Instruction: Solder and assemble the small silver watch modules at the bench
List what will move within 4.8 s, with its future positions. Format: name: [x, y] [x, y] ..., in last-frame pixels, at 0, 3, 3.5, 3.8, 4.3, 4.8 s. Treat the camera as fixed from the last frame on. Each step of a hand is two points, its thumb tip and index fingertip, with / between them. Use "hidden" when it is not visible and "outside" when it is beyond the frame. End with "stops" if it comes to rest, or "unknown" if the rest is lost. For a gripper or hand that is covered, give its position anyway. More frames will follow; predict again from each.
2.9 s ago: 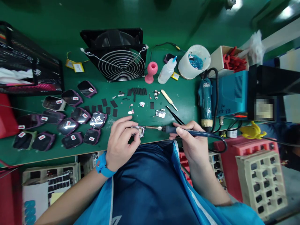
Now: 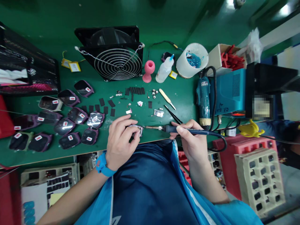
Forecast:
soldering iron with dark blue handle: [173, 129] hidden hidden hidden outside outside
small silver watch module: [138, 131] [136, 135] [138, 139] [137, 136] [140, 135] [145, 147]
black tweezers: [174, 115] [174, 115] [174, 115] [174, 115] [174, 113] [190, 134]
left hand: [136, 131]/[139, 132] [139, 139]/[140, 128] [139, 144]/[137, 143] [137, 144]/[140, 140] [138, 139]/[142, 137] [136, 150]/[148, 150]

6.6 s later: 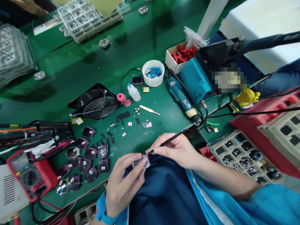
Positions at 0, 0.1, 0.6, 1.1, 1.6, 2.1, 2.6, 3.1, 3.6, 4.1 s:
small silver watch module: [142, 163] [142, 161] [140, 152] stops
black tweezers: [167, 142] [166, 141] [158, 145] [156, 144] [155, 143] stops
left hand: [139, 166]/[147, 161] [140, 165]/[148, 159] [141, 156]/[141, 150] [141, 156]/[140, 147] [142, 156]/[140, 145] stops
right hand: [153, 153]/[153, 151] [151, 150]/[151, 150] [145, 148]/[143, 150] [143, 147]/[141, 150] [144, 146]/[142, 147] stops

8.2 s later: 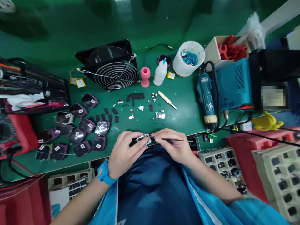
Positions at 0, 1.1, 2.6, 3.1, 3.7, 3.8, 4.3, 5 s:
black tweezers: [171, 139] [172, 138] [172, 139] [173, 142] [168, 147] stops
left hand: [145, 145]/[148, 139] [148, 145]/[145, 139] [146, 144]/[134, 143] [147, 144]/[135, 143] [146, 145]/[136, 146] [146, 145]/[136, 146] [146, 144]/[136, 151] [146, 144]/[136, 151]
right hand: [156, 140]/[153, 142] [158, 139]/[155, 141] [156, 137]/[152, 139] [156, 140]/[151, 141] [152, 143]/[146, 143] stops

